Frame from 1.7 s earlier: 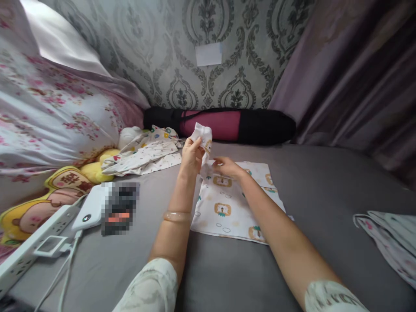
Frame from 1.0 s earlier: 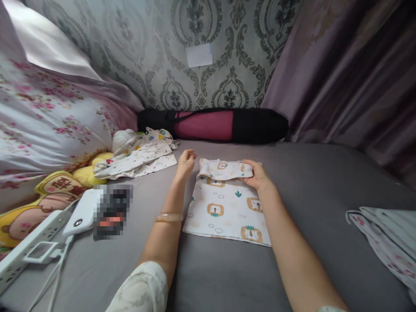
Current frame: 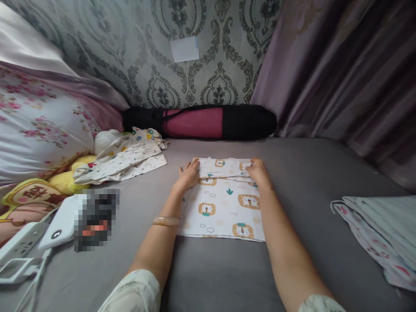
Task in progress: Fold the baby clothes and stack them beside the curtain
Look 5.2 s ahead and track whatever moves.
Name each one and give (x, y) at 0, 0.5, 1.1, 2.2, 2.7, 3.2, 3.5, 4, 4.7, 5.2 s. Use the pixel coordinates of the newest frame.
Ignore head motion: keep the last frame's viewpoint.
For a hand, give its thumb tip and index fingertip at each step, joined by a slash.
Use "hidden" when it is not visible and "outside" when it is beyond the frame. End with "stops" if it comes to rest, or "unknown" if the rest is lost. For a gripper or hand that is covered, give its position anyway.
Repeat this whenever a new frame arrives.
left hand: (195, 173)/(201, 162) (212, 169)/(212, 161) (214, 169)/(210, 161) (206, 167)/(201, 161) (192, 161)/(192, 156) (181, 160)/(184, 156) (181, 160)/(184, 156) (180, 160)/(184, 155) (206, 168)/(210, 160) (208, 170)/(206, 162)
right hand: (248, 168)/(248, 163) (214, 171)/(212, 163) (218, 171)/(220, 162) (241, 165)/(246, 159) (228, 167)/(230, 158) (212, 167)/(216, 159) (209, 166)/(213, 159) (196, 165)/(199, 158) (212, 164)/(213, 156) (228, 167)/(231, 159)

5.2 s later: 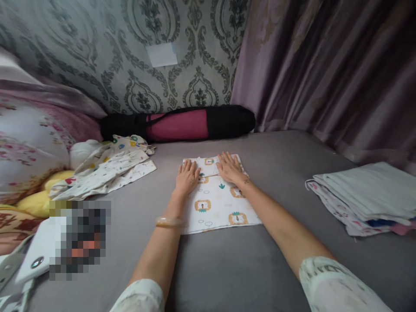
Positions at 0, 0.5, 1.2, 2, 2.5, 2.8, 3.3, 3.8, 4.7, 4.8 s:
white lion-print baby shirt: (215, 192) (215, 192) (217, 192) (219, 193) (218, 190) (218, 191) (220, 191) (223, 208) (220, 193) (220, 190)
left hand: (198, 169)/(195, 162) (198, 170)/(193, 163) (183, 221)/(173, 225) (186, 228)/(184, 209) (186, 213)/(182, 214) (186, 219)/(184, 210) (182, 221)/(185, 212) (177, 254)/(184, 242) (181, 186)/(182, 190) (181, 182)/(184, 184)
right hand: (217, 164)/(219, 156) (224, 171)/(224, 160) (262, 212)/(266, 211) (259, 225)/(256, 212) (262, 219)/(258, 214) (266, 215)/(257, 210) (269, 206)/(257, 200) (291, 232)/(272, 226) (256, 178)/(252, 178) (254, 174)/(251, 174)

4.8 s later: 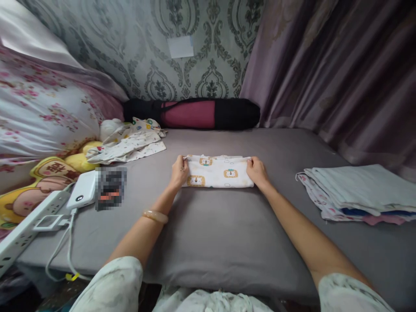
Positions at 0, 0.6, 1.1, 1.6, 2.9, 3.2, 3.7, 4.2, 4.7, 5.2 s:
left hand: (186, 159)/(188, 161) (188, 156)/(188, 157) (187, 159)/(184, 165) (189, 181)/(182, 183) (213, 166)/(211, 158) (212, 165)/(209, 157) (206, 164)/(201, 156) (199, 163)/(192, 158) (195, 164)/(188, 158) (199, 164)/(194, 159)
right hand: (249, 161)/(247, 161) (245, 157)/(246, 159) (250, 158)/(247, 166) (246, 179)/(251, 184) (215, 168)/(213, 159) (216, 166)/(215, 157) (220, 164)/(222, 156) (227, 163)/(232, 155) (234, 162)/(240, 157) (225, 164)/(228, 156)

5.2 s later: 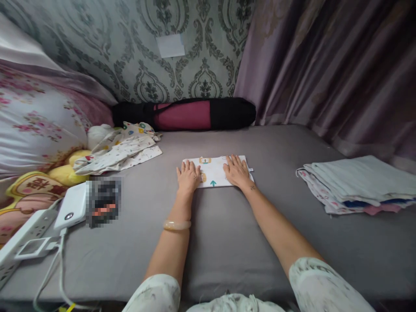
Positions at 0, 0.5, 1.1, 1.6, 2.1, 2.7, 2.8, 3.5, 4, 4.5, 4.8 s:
left hand: (199, 167)/(193, 162) (196, 165)/(192, 160) (185, 162)/(186, 156) (173, 162)/(176, 154) (169, 163)/(172, 155) (169, 161)/(173, 155) (172, 160)/(175, 154) (207, 169)/(206, 160) (206, 166)/(199, 159) (197, 164)/(190, 158) (198, 166)/(190, 161)

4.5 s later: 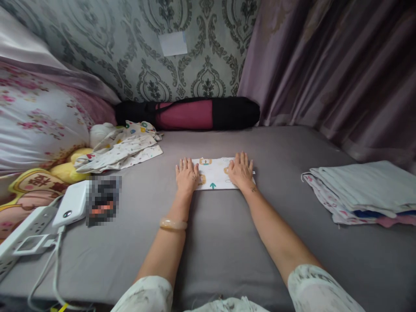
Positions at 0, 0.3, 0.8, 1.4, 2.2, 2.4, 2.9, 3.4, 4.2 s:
left hand: (197, 166)/(190, 160) (198, 168)/(190, 162) (196, 163)/(196, 161) (194, 163)/(195, 162) (186, 181)/(197, 179) (183, 196)/(198, 192) (214, 171)/(216, 164) (219, 172)/(217, 165) (218, 174)/(213, 165)
right hand: (232, 163)/(237, 154) (233, 164)/(239, 158) (232, 162)/(231, 161) (233, 161)/(233, 161) (252, 177)/(240, 176) (256, 190)/(239, 186) (224, 173)/(222, 162) (221, 175)/(218, 165) (223, 174)/(222, 164)

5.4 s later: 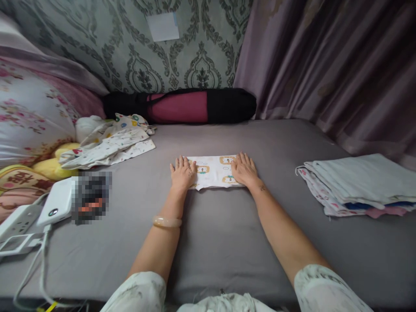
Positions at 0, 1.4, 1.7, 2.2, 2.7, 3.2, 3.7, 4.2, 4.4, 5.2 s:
left hand: (194, 163)/(186, 158) (174, 150)/(182, 150) (168, 149)/(176, 149) (168, 149)/(176, 148) (166, 149)/(175, 148) (186, 152)/(189, 152) (202, 164)/(197, 159) (199, 167)/(194, 161) (194, 168)/(189, 161) (185, 173)/(180, 177)
right hand: (233, 161)/(238, 155) (205, 167)/(210, 158) (198, 167)/(202, 156) (187, 169)/(192, 159) (175, 172)/(176, 162) (195, 164)/(197, 155) (216, 166)/(218, 157) (232, 166)/(233, 157) (233, 168)/(234, 159) (247, 168)/(248, 170)

